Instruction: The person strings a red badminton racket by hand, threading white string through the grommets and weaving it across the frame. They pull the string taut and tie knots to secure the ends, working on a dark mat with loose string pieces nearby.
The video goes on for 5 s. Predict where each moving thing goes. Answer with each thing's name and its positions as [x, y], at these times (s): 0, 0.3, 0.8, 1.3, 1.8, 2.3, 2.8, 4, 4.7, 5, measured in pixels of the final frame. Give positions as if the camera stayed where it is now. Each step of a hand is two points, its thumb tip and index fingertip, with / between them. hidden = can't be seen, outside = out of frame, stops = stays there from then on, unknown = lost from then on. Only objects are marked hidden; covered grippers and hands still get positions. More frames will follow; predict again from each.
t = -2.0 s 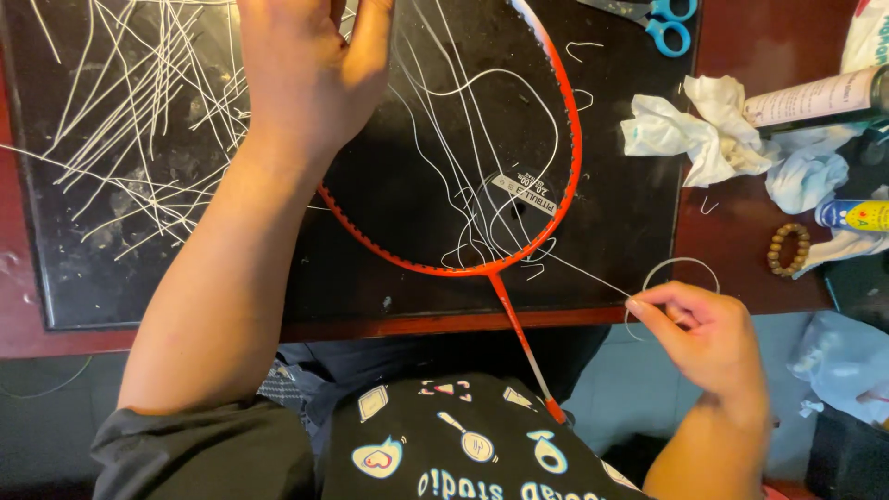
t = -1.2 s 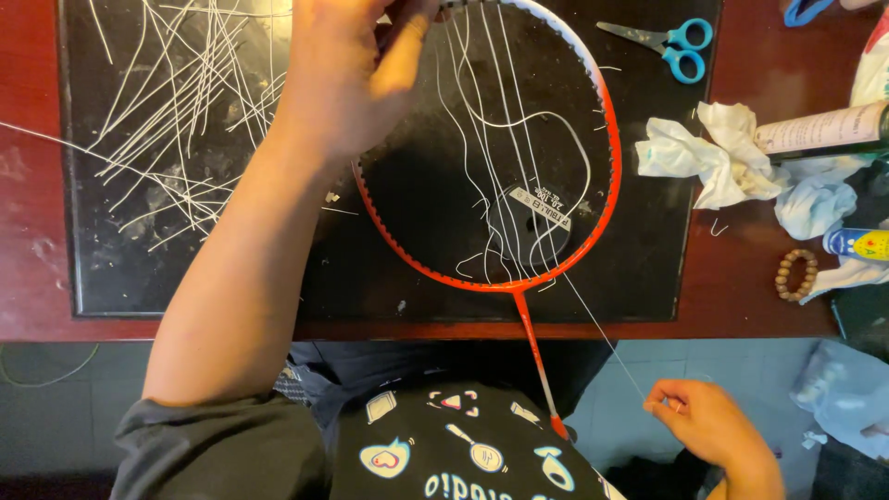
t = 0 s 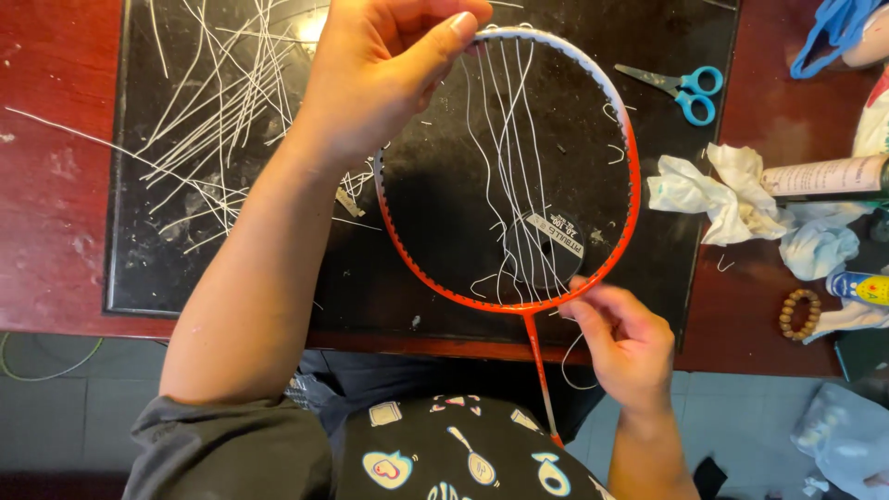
red and white badminton racket: [507, 169] [508, 165] [535, 154] [591, 56] [597, 33] [560, 27] [549, 36] [589, 223] [521, 209] [495, 197]
white racket string: [525, 201] [531, 191] [544, 177] [620, 117] [622, 109] [584, 108] [567, 103] [586, 238] [524, 214] [505, 198]
left hand: [469, 18]/[484, 20] [481, 11]/[491, 1] outside [548, 250]/[571, 244] [537, 253]/[521, 198] [513, 175]/[518, 203] [509, 190]/[518, 212] [485, 146]/[497, 136] [394, 146]/[408, 163] [349, 120]/[377, 138]
right hand: [575, 313]/[579, 293] [575, 320]/[569, 311] [542, 330]/[523, 335] [586, 271]/[563, 281] [598, 254]/[570, 261] [614, 268]/[596, 259] [566, 283]/[557, 271] [633, 338]/[656, 345] [619, 291]/[659, 299] [602, 277]/[615, 282]

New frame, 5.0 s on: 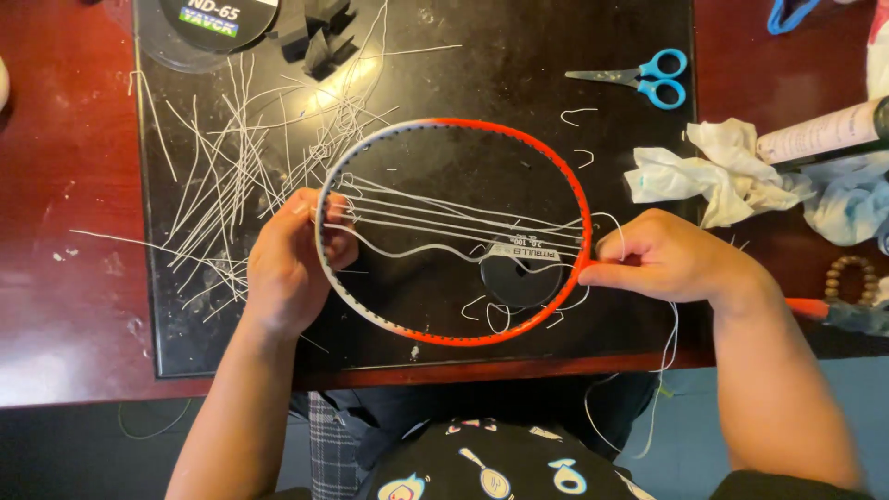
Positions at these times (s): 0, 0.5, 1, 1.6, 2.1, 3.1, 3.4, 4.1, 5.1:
red and white badminton racket: [456, 231] [513, 233] [500, 242] [493, 250] [490, 261] [487, 241] [486, 243] [486, 240] [494, 242]
white racket string: [465, 229] [494, 239] [485, 245] [485, 261] [480, 260] [490, 249] [493, 249] [493, 250] [503, 249]
left hand: [304, 202]/[333, 209] [293, 244]/[283, 254] [259, 216]/[244, 221] [236, 234]/[215, 245] [204, 252]/[199, 264] [388, 203]/[392, 184] [387, 200]/[389, 186] [380, 197]/[380, 179] [381, 206]/[386, 190]
right hand: [592, 280]/[611, 281] [646, 274]/[632, 274] [624, 285]/[608, 280] [630, 294]/[612, 286] [621, 295]/[638, 292] [633, 263]/[619, 248] [627, 270]/[622, 265] [641, 269]/[642, 255] [635, 255]/[652, 249]

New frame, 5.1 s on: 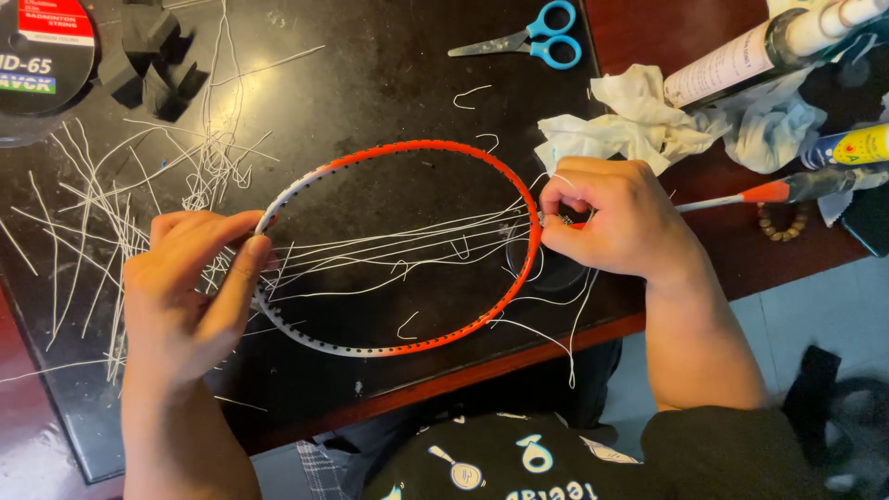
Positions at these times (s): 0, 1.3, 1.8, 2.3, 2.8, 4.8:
red and white badminton racket: [397, 247] [373, 249] [378, 248] [378, 256] [391, 246] [400, 260]
white racket string: [417, 247] [430, 237] [438, 236] [441, 244] [453, 211] [479, 220]
left hand: [261, 240]/[261, 222] [228, 262]/[223, 232] [232, 261]/[228, 231] [234, 255]/[234, 227] [250, 261]/[246, 225] [281, 320]/[285, 285]
right hand: [550, 223]/[563, 213] [617, 171]/[638, 168] [660, 154]/[670, 156] [674, 158]/[666, 153] [675, 146]/[674, 141] [721, 118]/[705, 123]

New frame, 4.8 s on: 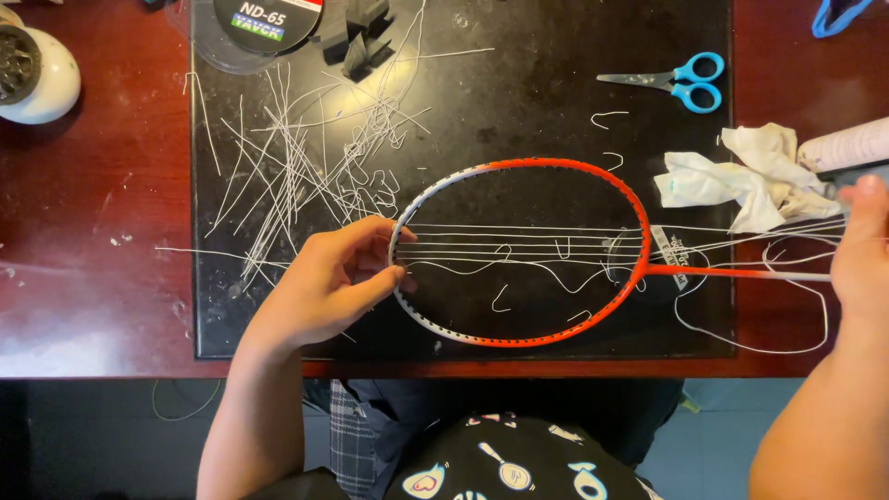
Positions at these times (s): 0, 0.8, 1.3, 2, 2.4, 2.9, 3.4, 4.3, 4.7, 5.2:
red and white badminton racket: [520, 251] [528, 262] [516, 265] [535, 288] [520, 271] [513, 254] [500, 259] stops
white racket string: [569, 247] [578, 253] [566, 256] [577, 278] [557, 264] [543, 248] [543, 251] [543, 265] [558, 258] [538, 260]
left hand: [402, 275]/[413, 246] [409, 282]/[423, 251] [391, 232]/[402, 230] [413, 267]/[415, 267] [390, 248]/[397, 252] [348, 224]/[367, 222] [328, 192]/[339, 188] [322, 226]/[288, 178] [267, 219]/[225, 218] [141, 214]/[122, 224]
right hand: [875, 204]/[853, 206] [865, 202]/[866, 210] [861, 238]/[854, 255] [885, 228]/[870, 263] [837, 244]/[824, 261] [802, 250]/[815, 277] [773, 246]/[804, 267] [742, 264]/[779, 256] [746, 276]/[786, 259] [774, 297]/[829, 273]

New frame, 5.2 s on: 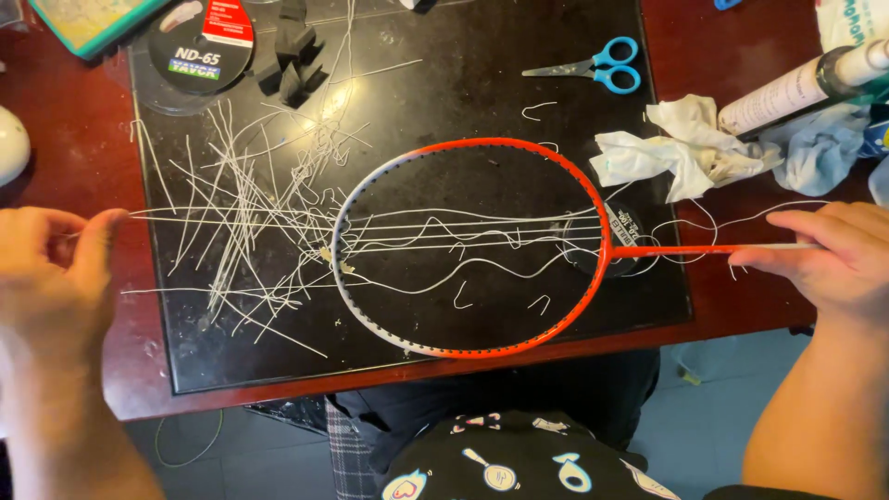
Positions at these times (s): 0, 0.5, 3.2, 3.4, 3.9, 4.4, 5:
red and white badminton racket: [472, 247] [488, 239] [477, 250] [469, 253] [453, 266] [441, 256] [444, 249]
white racket string: [465, 236] [450, 245] [470, 240] [488, 246] [488, 246] [509, 261] [501, 248]
left hand: [107, 242]/[89, 254] [277, 260]/[276, 257] [60, 211]/[72, 219] [157, 218]/[141, 180] [495, 188]/[488, 179] [498, 190]/[487, 181] [494, 178]/[454, 172]
right hand: [735, 253]/[785, 222] [746, 239]/[777, 230] [710, 269]/[757, 267] [705, 269]/[748, 264] [685, 283]/[721, 258] [702, 255]/[705, 245] [572, 241]/[567, 210]

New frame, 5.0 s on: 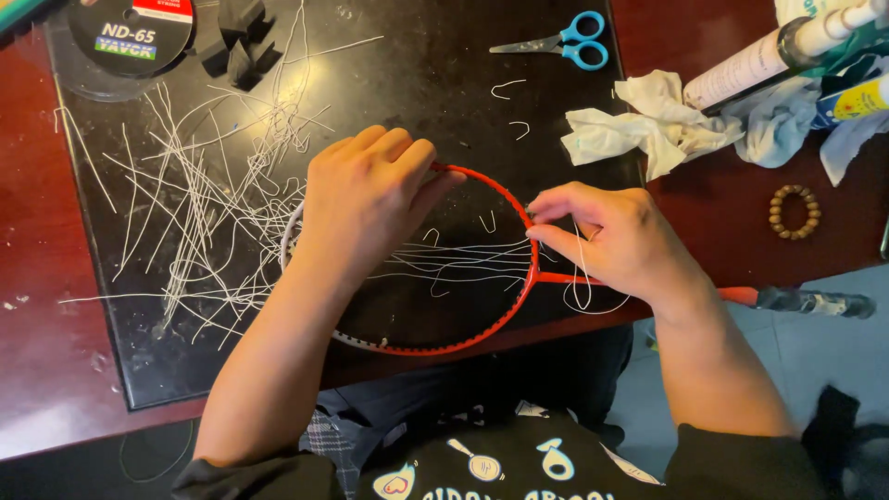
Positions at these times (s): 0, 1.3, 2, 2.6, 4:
white racket string: [472, 258] [477, 245] [463, 236] [472, 237] [471, 234]
left hand: [457, 179]/[414, 175] [434, 161]/[392, 163] [436, 164]/[394, 164] [431, 163]/[391, 163] [439, 163]/[399, 166]
right hand: [538, 237]/[531, 206] [751, 216]/[755, 213] [528, 228]/[524, 191] [656, 178]/[670, 179] [583, 211]/[584, 198]

